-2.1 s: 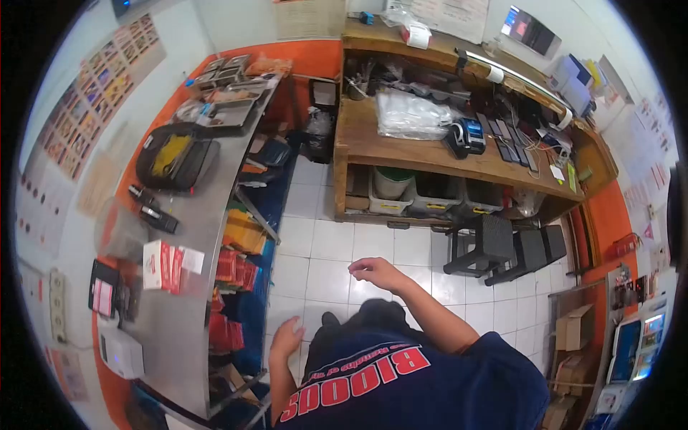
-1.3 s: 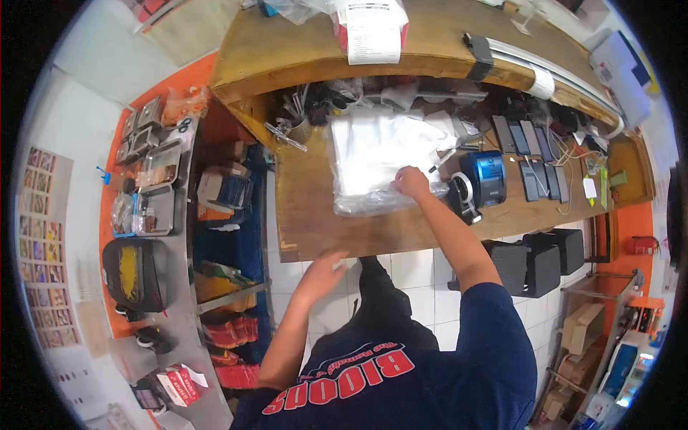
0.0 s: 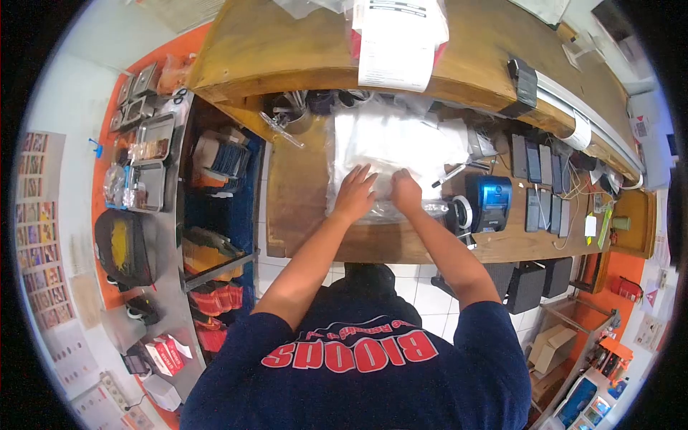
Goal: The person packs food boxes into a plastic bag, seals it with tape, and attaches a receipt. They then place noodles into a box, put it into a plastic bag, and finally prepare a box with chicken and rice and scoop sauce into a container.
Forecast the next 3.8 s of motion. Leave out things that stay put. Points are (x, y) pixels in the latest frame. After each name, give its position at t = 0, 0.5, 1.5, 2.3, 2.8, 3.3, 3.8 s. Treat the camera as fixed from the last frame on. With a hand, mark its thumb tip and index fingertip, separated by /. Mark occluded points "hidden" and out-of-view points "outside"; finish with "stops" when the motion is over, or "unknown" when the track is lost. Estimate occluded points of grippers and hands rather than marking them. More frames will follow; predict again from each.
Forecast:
large clear plastic bag: (387, 159) (386, 157) (297, 235) (257, 375) (231, 406) (251, 410) (230, 393)
left hand: (374, 192)/(375, 174) (374, 195)/(376, 171) (207, 255)/(239, 220) (239, 404)/(239, 399) (236, 398)/(237, 394) (250, 413)/(246, 409) (220, 393)/(219, 390)
right hand: (395, 184)/(396, 180) (393, 177)/(392, 176) (382, 207)/(366, 196) (242, 318)/(242, 310) (249, 405)/(238, 396) (245, 410)/(243, 407) (230, 388)/(231, 385)

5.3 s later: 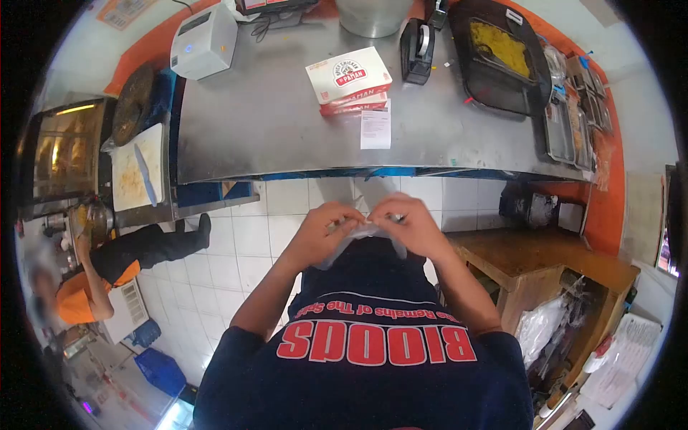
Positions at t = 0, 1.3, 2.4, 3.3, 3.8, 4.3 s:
large clear plastic bag: (363, 236) (351, 209) (403, 226) (371, 204) (350, 199) (260, 174)
left hand: (355, 223)/(356, 220) (365, 208)/(365, 205) (314, 224)/(310, 212) (280, 197)/(275, 202) (256, 183)/(241, 165) (198, 178)/(199, 159)
right hand: (375, 221)/(377, 221) (375, 214)/(375, 209) (477, 213)/(489, 205) (459, 199)/(472, 193) (415, 188)/(427, 186) (366, 121)/(373, 74)

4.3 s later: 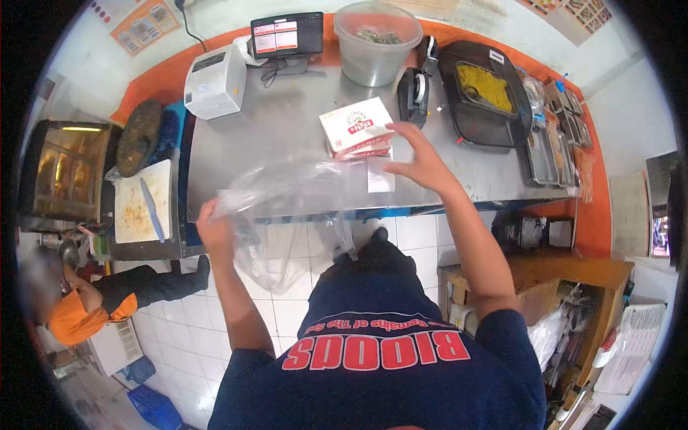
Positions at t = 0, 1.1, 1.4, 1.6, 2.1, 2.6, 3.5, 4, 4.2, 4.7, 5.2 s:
large clear plastic bag: (285, 215) (239, 164) (238, 165) (242, 172) (255, 160) (258, 155) (243, 158) (262, 167) (265, 163) (266, 167) (245, 164)
red and white food box: (357, 125) (275, 128) (256, 143) (267, 142) (257, 132) (257, 132) (257, 132) (257, 132) (257, 132) (266, 148) (257, 141)
red and white food box: (362, 152) (362, 152) (362, 152) (362, 152) (355, 138) (359, 104) (229, 159) (230, 158) (234, 160) (238, 166) (229, 160)
white paper receipt: (381, 175) (381, 175) (381, 175) (381, 175) (381, 175) (381, 175) (381, 175) (381, 175) (373, 185) (311, 148) (302, 123)
left hand: (224, 217)/(226, 198) (195, 183)/(189, 181) (189, 167)/(184, 163) (194, 177)/(188, 173) (194, 174)/(183, 169) (197, 174)/(184, 170) (193, 178)/(189, 178) (225, 182)/(205, 174) (239, 183)/(218, 168) (231, 187)/(216, 163) (186, 167)/(188, 160)
right hand: (386, 168)/(389, 127) (259, 139)/(279, 110) (248, 164)/(263, 123) (251, 153)/(274, 118) (330, 122)/(334, 109) (344, 107)/(354, 75) (215, 168)/(233, 144) (371, 164)/(380, 147) (367, 181)/(381, 161) (295, 160)/(295, 155) (284, 124)/(288, 128)

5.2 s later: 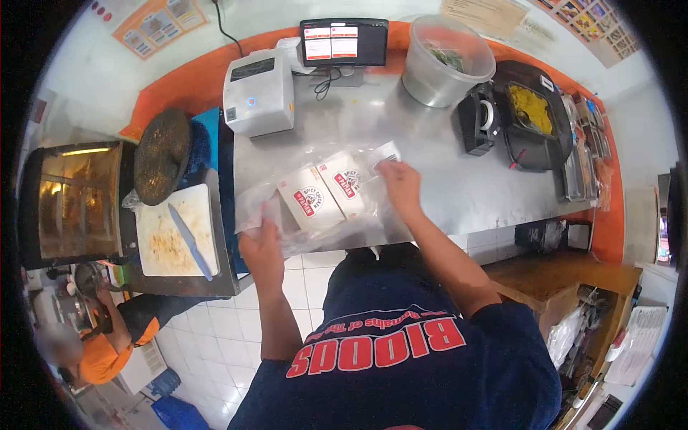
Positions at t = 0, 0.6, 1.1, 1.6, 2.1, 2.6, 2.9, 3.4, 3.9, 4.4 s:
large clear plastic bag: (320, 199) (492, 270) (559, 341) stops
red and white food box: (349, 183) (513, 283) (547, 357) (539, 354) stops
red and white food box: (310, 201) (490, 265) (552, 338) stops
white paper receipt: (386, 156) (579, 315) (567, 385) (551, 396) (554, 384) (547, 373) stops
small clear plastic bag: hidden hidden hidden hidden hidden (569, 362) (566, 357) (571, 376) (562, 386) (570, 390)
left hand: (270, 222)/(266, 210) (506, 285)/(513, 264) (585, 327)/(587, 326) (580, 357)/(595, 345) (582, 376)/(585, 376) (583, 382)/(586, 380) (582, 373)/(584, 371) (570, 359)/(568, 356) (580, 361)/(579, 360) (575, 397)/(581, 395)
right hand: (382, 164)/(382, 167) (563, 309)/(557, 304) (569, 379)/(565, 378) (553, 398)/(561, 395) (559, 390)/(564, 390) (573, 361)/(574, 361) (569, 358)/(568, 359) (572, 379)/(572, 378) (559, 392)/(561, 390) (570, 392)/(570, 392)

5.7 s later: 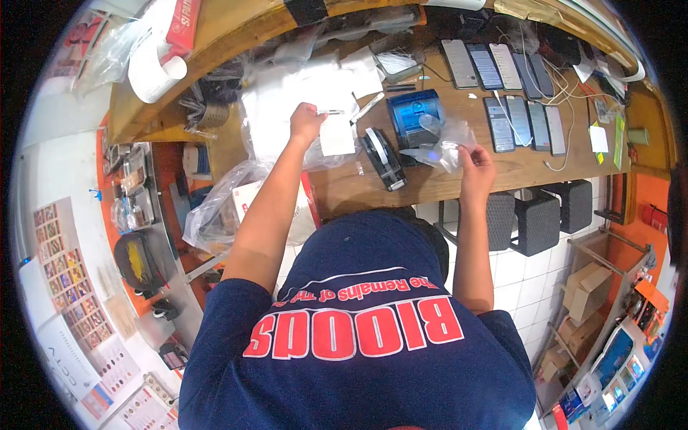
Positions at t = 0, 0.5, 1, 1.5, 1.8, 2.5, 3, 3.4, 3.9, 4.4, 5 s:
large clear plastic bag: (245, 210) (245, 210) (248, 215) (237, 218) (248, 215) (223, 241) stops
small clear plastic bag: (445, 145) (441, 142) (232, 171) hidden hidden hidden hidden hidden hidden hidden hidden
white and orange noodle box: hidden hidden (212, 364) (212, 364) (212, 364) (212, 364) (207, 364) (209, 354) (203, 343) (204, 337) (206, 335)
left hand: (327, 115)/(316, 111) (326, 111)/(306, 103) (204, 240)/(175, 231) (166, 254)/(167, 252) (171, 259)/(164, 252) (183, 329)/(178, 325) (192, 371)/(193, 372) (189, 358)/(187, 361) (204, 365)/(200, 365) (194, 355)/(195, 353) (196, 350)/(195, 349)
right hand: (461, 147)/(464, 143) (457, 151)/(461, 140) (273, 186)/(249, 185) (267, 231)/(264, 227) (228, 214)/(226, 212) (162, 307)/(159, 304) (179, 331)/(178, 330) (177, 350)/(176, 349) (194, 352)/(192, 357) (188, 346)/(187, 342) (189, 342)/(187, 340)

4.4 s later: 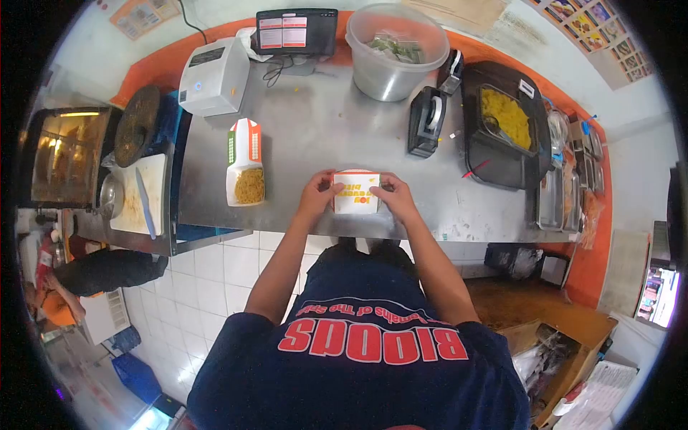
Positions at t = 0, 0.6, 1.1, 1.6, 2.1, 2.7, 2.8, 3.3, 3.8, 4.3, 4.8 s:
white and orange noodle box: (356, 192) (357, 195) (369, 209) (356, 200) (363, 184) (370, 204) (369, 208) (365, 200) (376, 177) (374, 168) (374, 168)
white and orange noodle box: (245, 163) (245, 163) (245, 163) (245, 163) (245, 163) (245, 163) (245, 163) (245, 163) (245, 163) (249, 175) (301, 188)
left hand: (341, 184)/(335, 176) (345, 183)/(342, 172) (358, 184)/(363, 186) (358, 188)/(362, 187) (367, 154)/(381, 167) (388, 180)/(386, 183) (382, 184)/(382, 186) (383, 176)/(382, 180) (233, 138)/(216, 136) (243, 185)/(237, 181) (292, 221)/(292, 205)
right hand: (372, 188)/(376, 179) (369, 177)/(371, 169) (399, 164)/(399, 163) (438, 134)/(440, 139) (424, 163)/(425, 169) (405, 184)/(413, 173) (390, 193)/(405, 187) (400, 187)/(401, 185) (387, 179)/(394, 176) (382, 153)/(381, 147) (324, 214)/(312, 201)

